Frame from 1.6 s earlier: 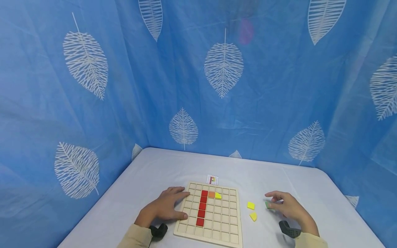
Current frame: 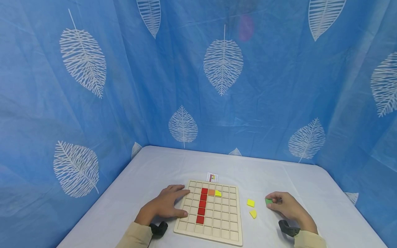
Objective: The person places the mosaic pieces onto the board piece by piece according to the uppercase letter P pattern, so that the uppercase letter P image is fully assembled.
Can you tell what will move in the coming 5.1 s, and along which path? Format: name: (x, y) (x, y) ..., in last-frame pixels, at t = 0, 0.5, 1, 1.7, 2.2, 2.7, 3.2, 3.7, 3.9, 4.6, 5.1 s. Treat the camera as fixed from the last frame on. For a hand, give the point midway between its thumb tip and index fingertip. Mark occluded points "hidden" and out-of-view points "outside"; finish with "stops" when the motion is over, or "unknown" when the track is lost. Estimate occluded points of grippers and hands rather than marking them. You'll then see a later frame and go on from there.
green square tile: (269, 201) (268, 193) (260, 179) (238, 176) (220, 186) (212, 198) (211, 202) (210, 204) stops
right hand: (268, 203) (267, 194) (259, 179) (236, 177) (219, 187) (210, 200) (209, 205) (209, 207) (208, 208) (208, 208) (209, 204)

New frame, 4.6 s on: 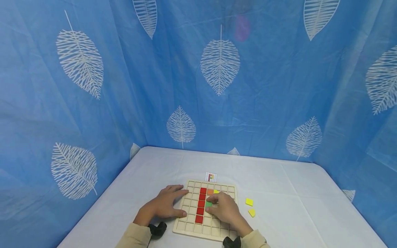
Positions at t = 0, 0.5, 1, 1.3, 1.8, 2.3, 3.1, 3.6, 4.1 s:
right hand: (207, 208) (208, 203) (224, 185) (233, 182) (248, 184) (253, 196) (253, 213) stops

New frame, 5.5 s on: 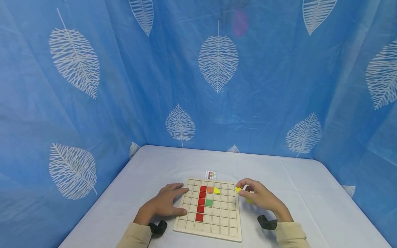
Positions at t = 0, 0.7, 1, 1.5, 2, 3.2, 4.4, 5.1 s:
yellow quarter-circle tile: (238, 189) (225, 184) (221, 190) (218, 197) (216, 200) stops
right hand: (239, 191) (225, 186) (221, 192) (218, 198) (216, 203) (215, 206) (219, 195) (238, 181)

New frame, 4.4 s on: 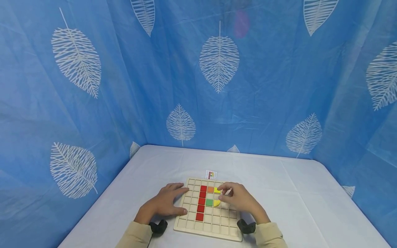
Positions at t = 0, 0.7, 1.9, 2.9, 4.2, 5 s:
yellow square tile: (250, 199) (250, 199) (250, 199) (250, 198) (249, 198) (245, 188)
right hand: (219, 195) (238, 181) (249, 197) (250, 202) (249, 201) (245, 190)

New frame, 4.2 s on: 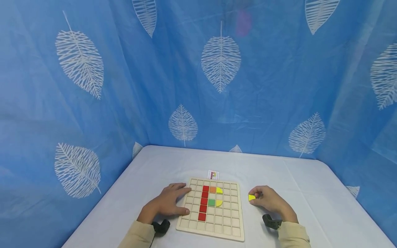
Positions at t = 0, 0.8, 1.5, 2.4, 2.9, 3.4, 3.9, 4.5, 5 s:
yellow square tile: (252, 198) (248, 188) (236, 180) (222, 189) (220, 193) (219, 195) (219, 196) (220, 196) hidden
right hand: (252, 201) (248, 190) (236, 182) (221, 190) (219, 195) (219, 197) stops

